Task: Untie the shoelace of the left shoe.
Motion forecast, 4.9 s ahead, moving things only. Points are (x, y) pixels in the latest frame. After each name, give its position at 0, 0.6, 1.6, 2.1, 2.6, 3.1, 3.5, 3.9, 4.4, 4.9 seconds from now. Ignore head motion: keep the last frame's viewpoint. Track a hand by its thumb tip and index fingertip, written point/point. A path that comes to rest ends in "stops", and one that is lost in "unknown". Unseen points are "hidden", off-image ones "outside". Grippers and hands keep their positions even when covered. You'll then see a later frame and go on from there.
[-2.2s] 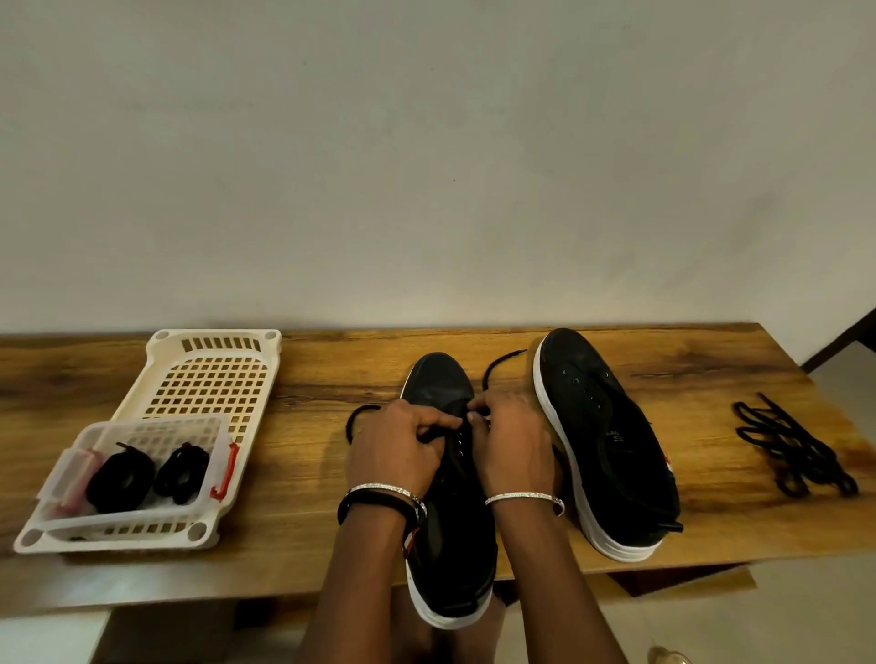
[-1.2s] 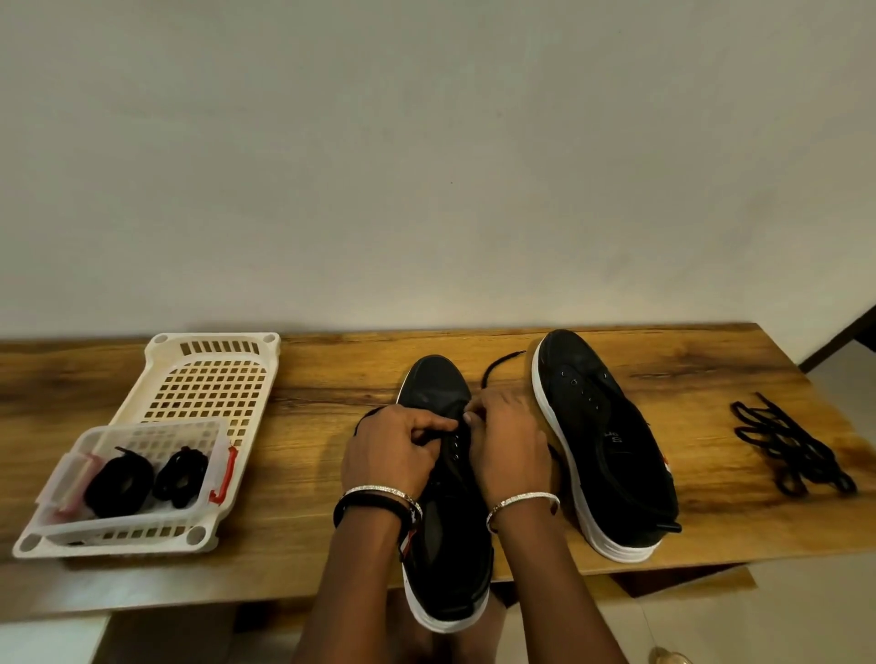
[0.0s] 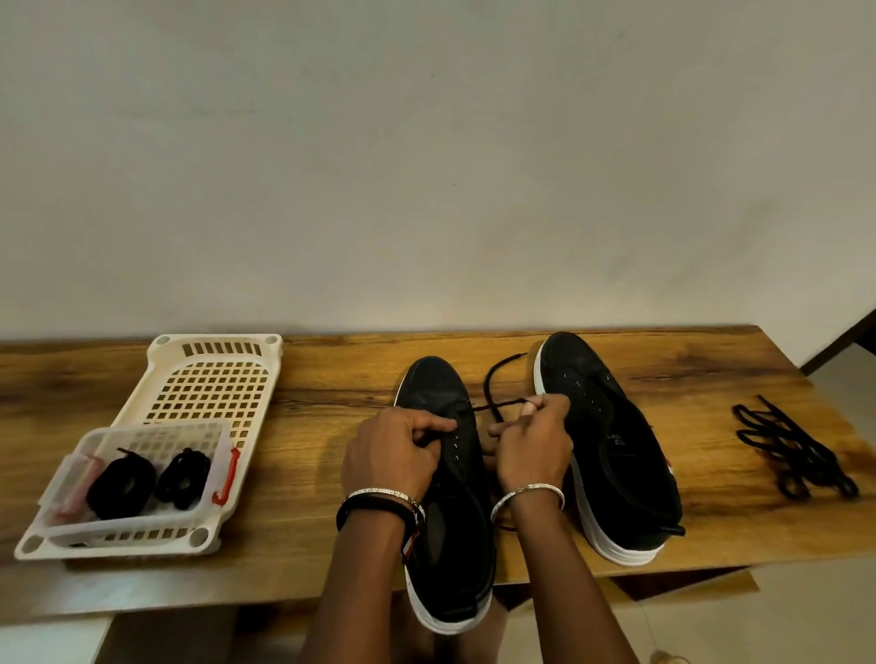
thick black shoelace: (504, 403) (487, 386) (501, 406) (491, 382) (504, 396) (490, 383) (503, 395) (493, 384) (508, 414) (501, 416)
left hand: (443, 433)/(456, 414) (440, 433)/(455, 413) (442, 434)/(455, 416) (440, 435)/(455, 416) (442, 435)/(455, 416) (440, 435)/(453, 416) (447, 434)/(458, 416) (444, 435)/(457, 417) (446, 434)/(457, 416) (434, 409)/(457, 418)
right hand: (523, 420)/(525, 406) (492, 413)/(487, 400) (518, 427)/(528, 410) (476, 407)/(474, 405) (504, 404)/(520, 380) (480, 407)/(480, 404) (520, 400)/(529, 380) (472, 412)/(479, 405) (571, 394)/(578, 390) (493, 459)/(511, 413)

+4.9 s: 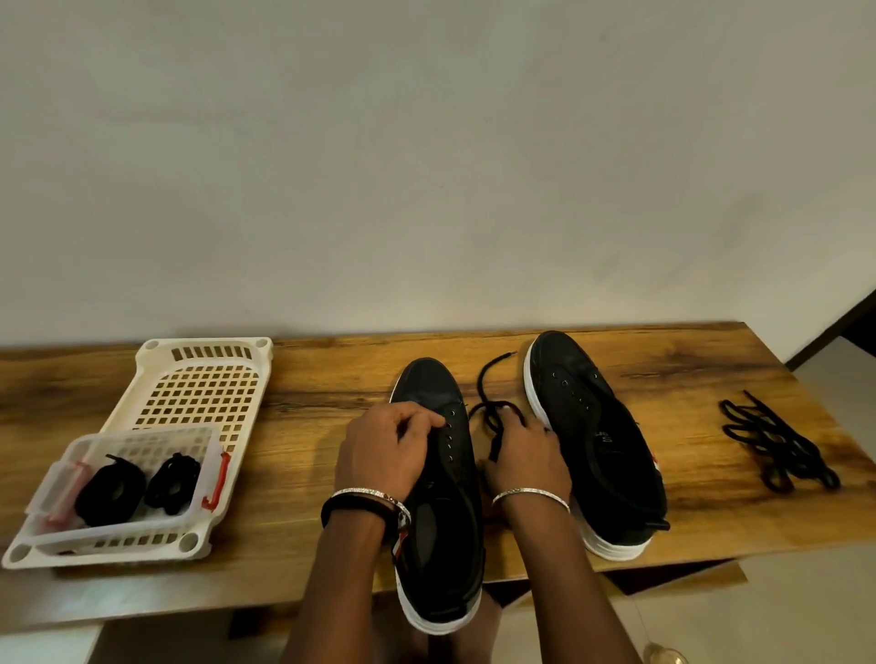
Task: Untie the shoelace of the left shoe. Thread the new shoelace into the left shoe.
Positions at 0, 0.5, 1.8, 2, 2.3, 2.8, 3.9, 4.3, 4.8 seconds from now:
thick black shoelace: (493, 415) (502, 428) (711, 476) (709, 467) stops
flat black shoelace: (172, 483) (172, 483) (172, 483) (172, 483) (172, 483) (172, 483) (184, 458) (352, 477) (486, 463)
left hand: (424, 410)/(446, 418) (467, 419)/(501, 386) (709, 451)/(734, 458) (709, 448)/(736, 455) (585, 489)/(610, 496) (191, 525)/(208, 522) (151, 443)/(151, 447) (327, 430)/(332, 424) (470, 460)/(463, 452)
right hand: (484, 458)/(502, 412) (512, 430)/(503, 412) (717, 437)/(726, 423) (756, 438)/(757, 422) (668, 473)/(654, 460) (299, 515)/(280, 509) (268, 458)/(247, 454) (325, 428)/(328, 417) (534, 367)/(528, 366)

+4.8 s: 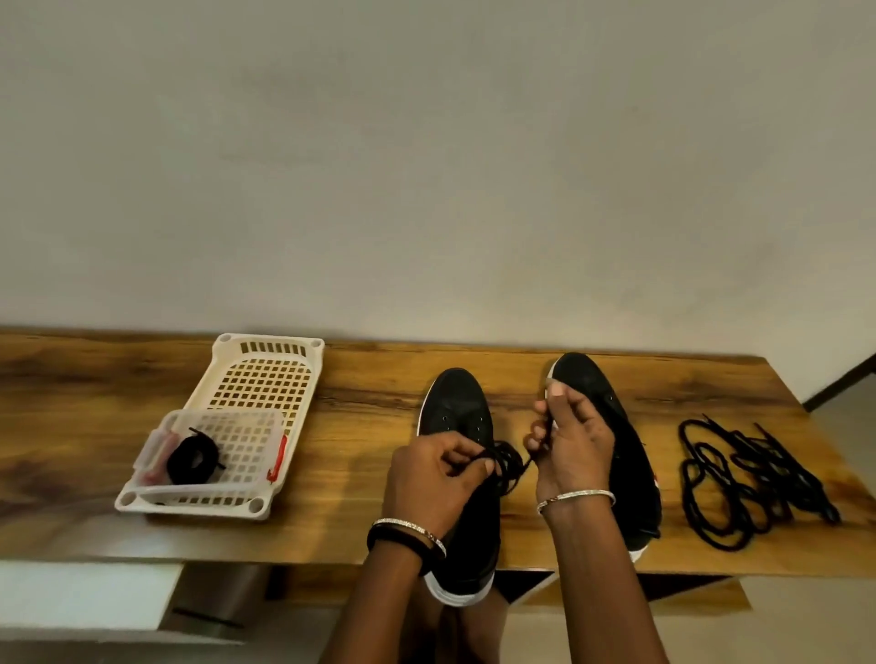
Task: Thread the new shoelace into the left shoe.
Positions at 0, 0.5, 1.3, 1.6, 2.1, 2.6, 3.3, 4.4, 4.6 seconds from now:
flat black shoelace: (505, 465) (530, 524) (542, 487) (541, 490) (542, 492) (543, 488) (431, 416) (465, 409) (477, 395)
left hand: (491, 461)/(487, 454) (416, 412)/(423, 415) (439, 424)/(435, 407) (440, 425)/(438, 406) (421, 418)/(437, 407) (425, 406)/(426, 410) (403, 406)/(403, 421) (364, 383)/(376, 398) (400, 391)/(382, 371)
right hand: (553, 387)/(547, 386) (607, 362)/(604, 344) (459, 409)/(455, 413) (452, 409)/(448, 414) (455, 414)/(448, 415) (449, 413)/(446, 410) (455, 418)/(453, 412) (493, 394)/(494, 387) (495, 377)/(499, 365)

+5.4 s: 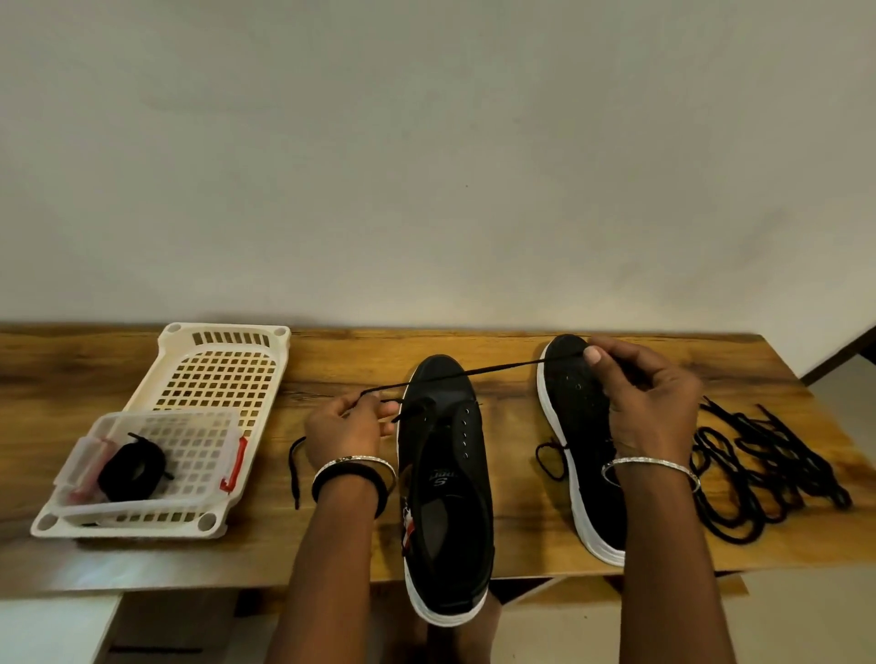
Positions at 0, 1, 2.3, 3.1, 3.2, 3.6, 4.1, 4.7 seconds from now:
flat black shoelace: (458, 372) (422, 366) (341, 437) (344, 436) (345, 435) (358, 441) stops
left hand: (371, 393)/(374, 391) (314, 374)/(314, 374) (449, 383)/(459, 369) (444, 406)/(448, 398) (446, 405)/(451, 399) (468, 406)/(469, 398) (471, 409)/(472, 395) (467, 405)/(472, 388)
right hand: (590, 352)/(596, 338) (541, 366)/(544, 350) (461, 388)/(462, 370) (457, 405)/(466, 415) (464, 407)/(464, 412) (487, 418)/(479, 426) (497, 421)/(484, 422) (485, 403)/(478, 414)

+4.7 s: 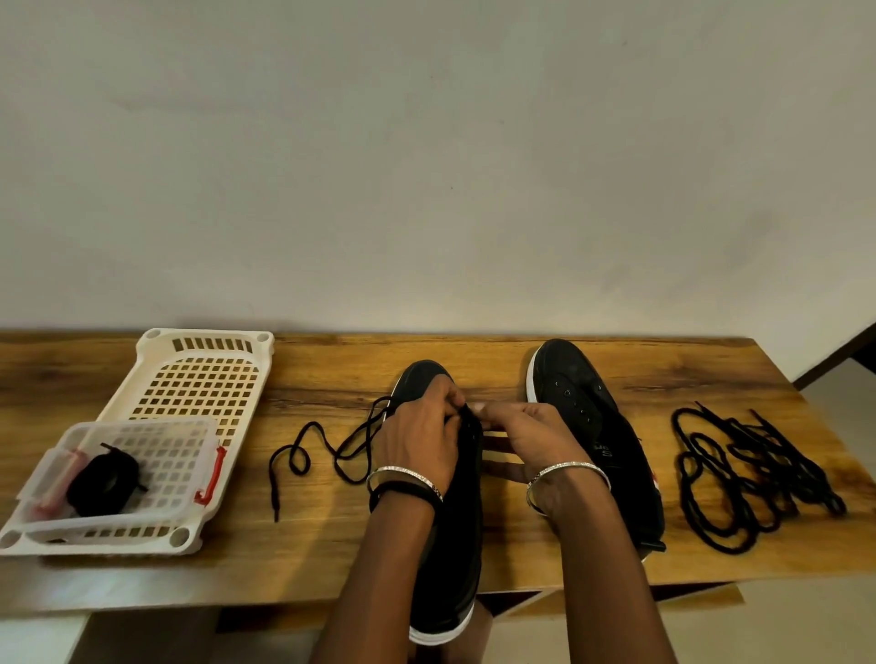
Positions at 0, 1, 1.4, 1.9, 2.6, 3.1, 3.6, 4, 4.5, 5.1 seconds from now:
flat black shoelace: (345, 448) (425, 409) (415, 406) (423, 410) (419, 404) (427, 416) (425, 412) (431, 417) (447, 440) (365, 264)
black sneaker with white sole: (445, 502) (420, 519) stops
left hand: (454, 412)/(459, 394) (373, 401)/(393, 375) (344, 423)/(360, 385) (345, 444)/(352, 407) (331, 359)/(336, 373) (383, 434)/(365, 426) (361, 365)/(374, 404) (362, 318)/(370, 371) (314, 80)/(353, 185) unknown
right hand: (471, 410)/(464, 421) (568, 357)/(567, 362) (478, 428)/(488, 439) (601, 350)/(597, 352) (495, 395)/(492, 402) (486, 411)/(493, 431) (503, 374)/(491, 405) (520, 351)/(511, 392) (625, 174)/(599, 236) outside

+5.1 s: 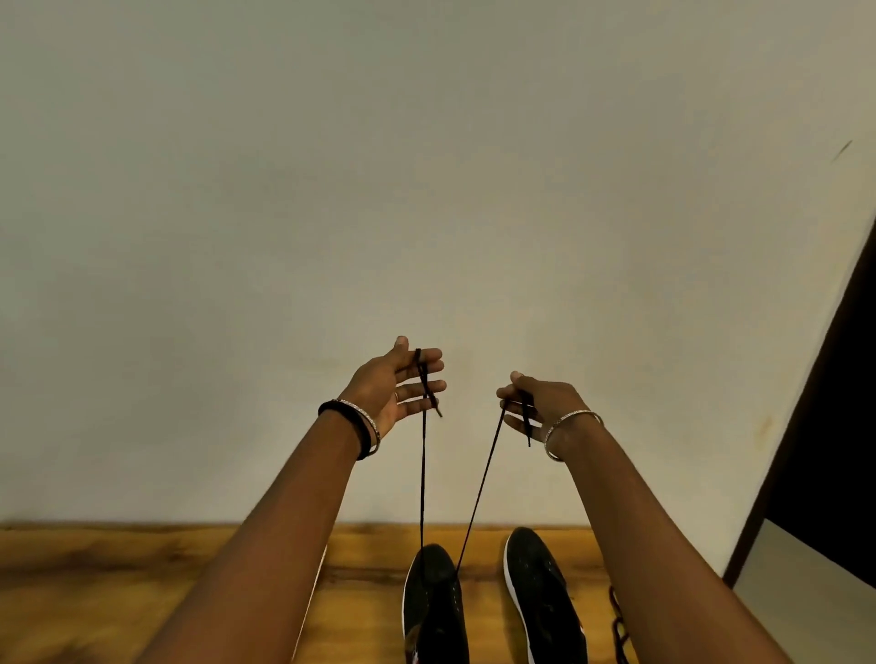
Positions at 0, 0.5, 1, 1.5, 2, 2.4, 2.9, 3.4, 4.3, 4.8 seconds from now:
flat black shoelace: (423, 493) (426, 456) (433, 439) (439, 436) (447, 439) (442, 484) (434, 576) (474, 595) (426, 596) (427, 594)
left hand: (406, 341)/(437, 360) (426, 335)/(442, 331) (441, 320)/(433, 310) (451, 312)/(451, 313) (462, 320)/(460, 318) (426, 352)/(426, 352) (369, 538)/(389, 534) (447, 589)/(425, 580) (412, 591)/(429, 587) (418, 585)/(422, 581)
right hand: (509, 378)/(505, 393) (514, 310)/(507, 318) (478, 317)/(490, 310) (481, 307)/(484, 305) (485, 298)/(488, 297) (501, 333)/(502, 335) (483, 498)/(483, 493) (467, 562)/(465, 560) (432, 585)/(429, 590) (433, 589)/(430, 588)

